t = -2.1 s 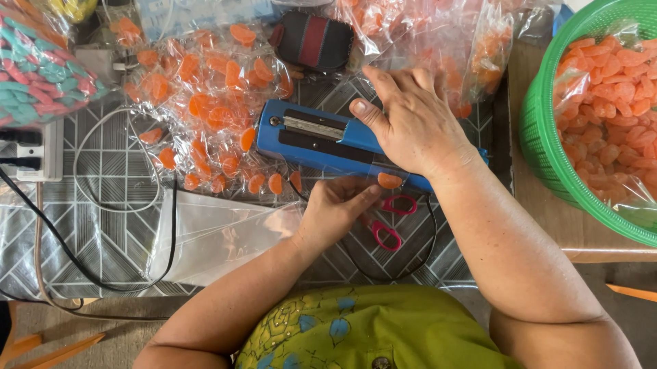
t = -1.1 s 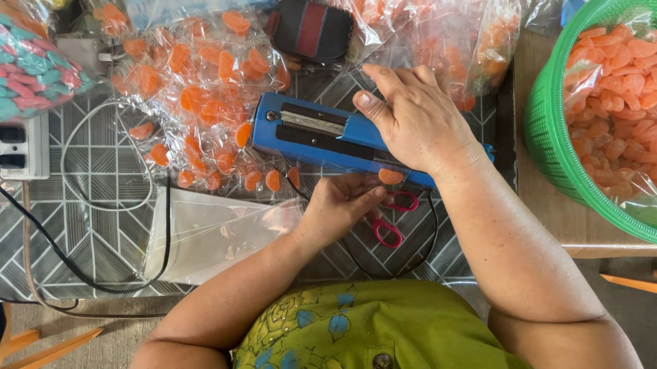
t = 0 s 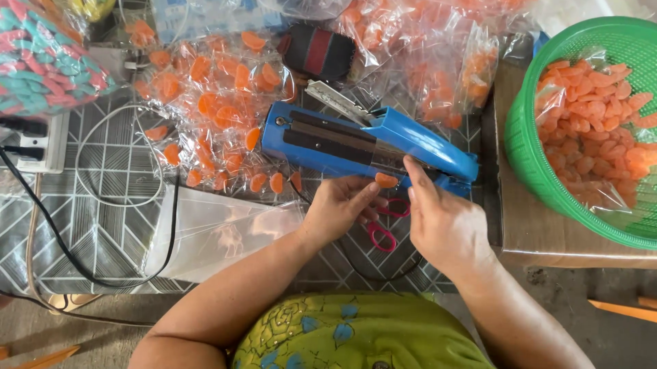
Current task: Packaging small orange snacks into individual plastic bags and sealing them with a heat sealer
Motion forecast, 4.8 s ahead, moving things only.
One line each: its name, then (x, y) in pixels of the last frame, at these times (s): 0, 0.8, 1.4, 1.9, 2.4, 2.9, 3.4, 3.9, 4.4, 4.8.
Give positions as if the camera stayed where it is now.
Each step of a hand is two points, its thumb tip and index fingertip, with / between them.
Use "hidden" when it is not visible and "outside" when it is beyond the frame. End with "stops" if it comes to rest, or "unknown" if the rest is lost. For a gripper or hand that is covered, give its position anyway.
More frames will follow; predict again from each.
narrow clear plastic bag with orange candy: (388, 168) (389, 165) (396, 172) (385, 195) (380, 193) (389, 194) (402, 192) (407, 208) stops
orange candy slice: hidden hidden hidden hidden hidden hidden hidden (596, 122) (460, 189) (457, 193)
left hand: (378, 185)/(381, 187) (380, 177)/(379, 183) (389, 176)/(391, 179) (384, 148)/(395, 149) (388, 160)/(390, 161) (395, 201)/(405, 198) (403, 184)/(400, 186) (400, 195)/(406, 202) (410, 206)/(419, 201) (408, 208)/(415, 197)
right hand: (416, 189)/(406, 157) (417, 196)/(412, 153) (399, 212)/(399, 199) (384, 233)/(380, 240) (375, 241)/(372, 243) (595, 172)/(592, 164) (581, 152)/(587, 141) (598, 129)/(605, 107) (469, 188)/(457, 185) (466, 195)/(457, 190)

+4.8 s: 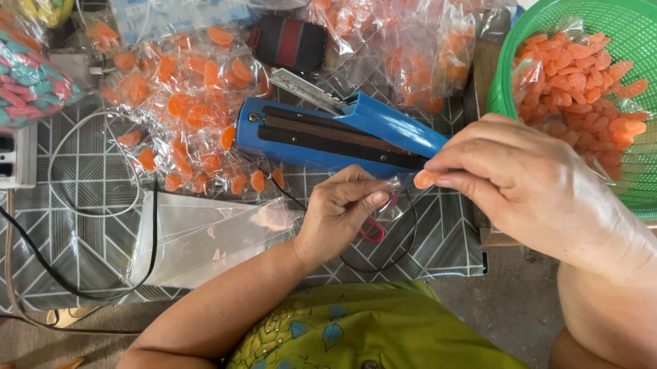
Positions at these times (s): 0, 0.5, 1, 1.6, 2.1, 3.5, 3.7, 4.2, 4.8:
narrow clear plastic bag with orange candy: (384, 201) (385, 193) (368, 202) (363, 198) (329, 177) (365, 175) stops
orange candy slice: (426, 178) (395, 188) (365, 207) (342, 202) (329, 199) (367, 158) stops
left hand: (384, 196)/(391, 185) (379, 200)/(386, 174) (375, 218)/(381, 203) (365, 209)/(370, 209) (329, 211)/(334, 208) (366, 164)/(370, 170) (371, 181)/(371, 180) (377, 190)/(373, 180) (372, 184)/(371, 177)
right hand: (434, 180)/(425, 175) (406, 207)/(402, 173) (393, 198)/(390, 167) (376, 183)/(377, 164) (405, 90)/(415, 71) (330, 102)/(338, 55) (331, 102)/(337, 55) (331, 100)/(336, 60) (332, 97)/(337, 61)

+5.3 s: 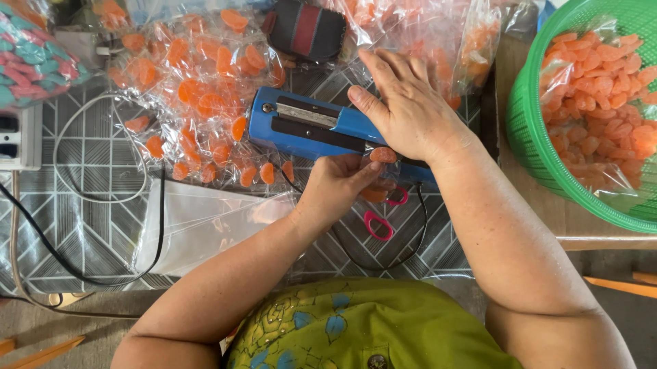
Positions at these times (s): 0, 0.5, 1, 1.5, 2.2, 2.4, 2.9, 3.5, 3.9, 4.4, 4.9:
narrow clear plastic bag with orange candy: (381, 172) (380, 163) (379, 164) (380, 164) (382, 154) (382, 166) (375, 180) stops
orange candy slice: (383, 155) (381, 155) (381, 156) (383, 156) (384, 148) (382, 160) (376, 165) stops
left hand: (381, 164)/(387, 170) (382, 162)/(388, 172) (391, 162)/(390, 178) (389, 158)/(390, 173) (373, 163)/(377, 158) (376, 171)/(381, 174) (369, 177)/(374, 181) (374, 180)/(375, 177) (380, 185)/(377, 179) (371, 164)/(385, 170) (374, 184)/(381, 175)
right hand: (355, 90)/(361, 51) (426, 131)/(428, 126) (409, 172)/(391, 138) (421, 175)/(399, 139) (465, 68)/(456, 58) (422, 50)/(411, 17) (362, 71)/(369, 36) (345, 78)/(359, 54) (345, 77)/(358, 58) stops

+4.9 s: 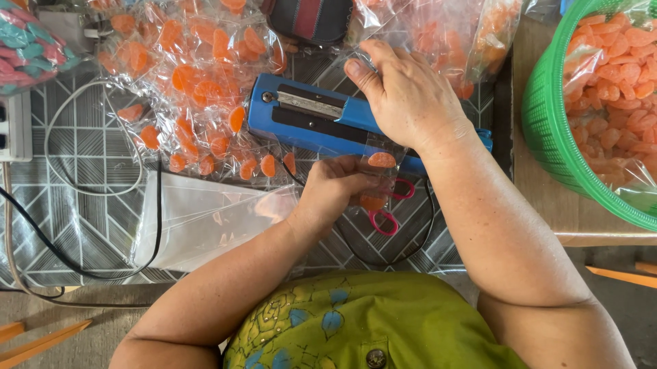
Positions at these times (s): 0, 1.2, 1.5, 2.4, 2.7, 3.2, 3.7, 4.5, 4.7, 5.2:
narrow clear plastic bag with orange candy: (379, 175) (374, 170) (378, 168) (372, 166) (383, 173) (366, 201) (369, 206) (374, 202) (380, 200) (382, 201)
orange candy slice: (381, 160) (377, 162) (380, 162) (369, 181) (378, 193) (358, 223) (360, 220) (359, 221) (360, 223) hidden
orange candy slice: hidden hidden hidden hidden hidden hidden hidden (610, 95) (452, 176) (404, 188)
left hand: (380, 179)/(387, 169) (381, 164)/(383, 171) (382, 167)/(383, 174) (368, 178)/(369, 167) (380, 192)/(376, 182) (383, 163)/(382, 161) (384, 186)/(388, 185) (392, 189)/(394, 189) (393, 196)/(398, 191) (397, 202)/(400, 192)
right hand: (353, 62)/(367, 44) (400, 161)/(380, 122) (413, 160)/(391, 121) (395, 199)/(392, 194) (370, 212)/(368, 199) (354, 238)/(350, 220) (644, 107)/(653, 97) (621, 107)/(646, 80) (466, 185)/(445, 175) (422, 188)/(399, 183)

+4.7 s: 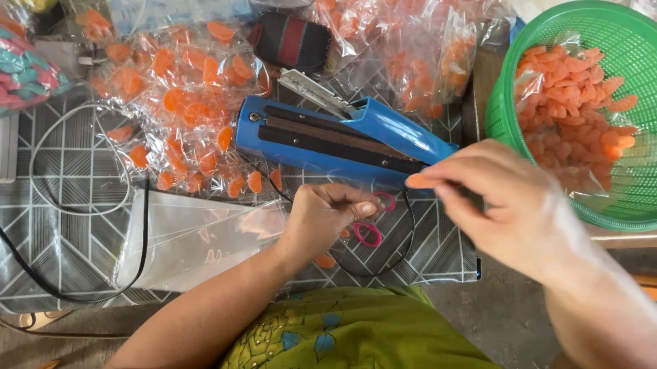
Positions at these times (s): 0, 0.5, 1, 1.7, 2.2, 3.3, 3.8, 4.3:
narrow clear plastic bag with orange candy: (361, 210) (363, 211) (362, 210) (355, 213) (351, 219) (342, 197) stops
orange candy slice: (343, 233) hidden hidden (342, 232) hidden hidden (339, 219) (340, 221)
orange candy slice: (421, 181) (380, 195) (379, 188) (368, 198) (359, 214) (347, 183) (350, 174) (352, 174)
left hand: (372, 206)/(377, 202) (377, 211)/(379, 202) (377, 213)/(378, 206) (365, 204)/(373, 183) (368, 236)/(371, 213) (352, 192)/(353, 192) (352, 184)/(353, 186) (355, 186)/(357, 185)
right hand: (434, 189)/(415, 181) (396, 194)/(375, 190) (393, 187)/(380, 183) (372, 219)/(360, 191) (365, 207)/(356, 206) (329, 222)/(343, 153) (355, 78)/(345, 48) (335, 90)/(341, 75)

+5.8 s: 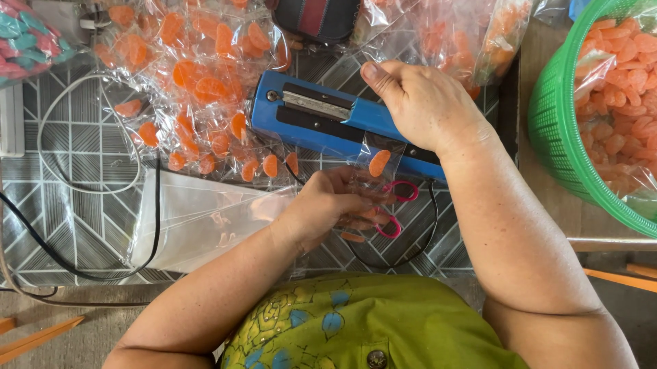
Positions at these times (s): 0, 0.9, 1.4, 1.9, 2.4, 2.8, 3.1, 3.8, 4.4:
narrow clear plastic bag with orange candy: (371, 187) (370, 188) (371, 186) (370, 187) (380, 180) (368, 187) (350, 188) (377, 200) (397, 214)
orange candy slice: (363, 210) (362, 211) (362, 213) (363, 213) (357, 216) (352, 219) (341, 223) (359, 238) (372, 255)
orange candy slice: (379, 162) (379, 163) (379, 165) (377, 166) (385, 163) (375, 169) (357, 171) (382, 191) (402, 210)
pink-handled scissors: (386, 207) (386, 207) (386, 207) (386, 207) (386, 207) (386, 207) (385, 210) (425, 249) (424, 249)
left hand: (374, 206)/(382, 186) (377, 192)/(379, 182) (380, 186)/(382, 182) (380, 189)/(381, 178) (382, 182)/(382, 173) (372, 192)/(379, 167) (350, 194)/(357, 134) (366, 224)/(402, 178) (386, 248)/(423, 205)
right hand: (367, 65)/(371, 80) (372, 67)/(380, 65) (414, 177)/(403, 150) (396, 167)/(371, 123) (422, 172)/(406, 126) (403, 203)/(401, 199) (391, 227)/(392, 195) (435, 292)/(418, 247) (429, 280)/(411, 240)

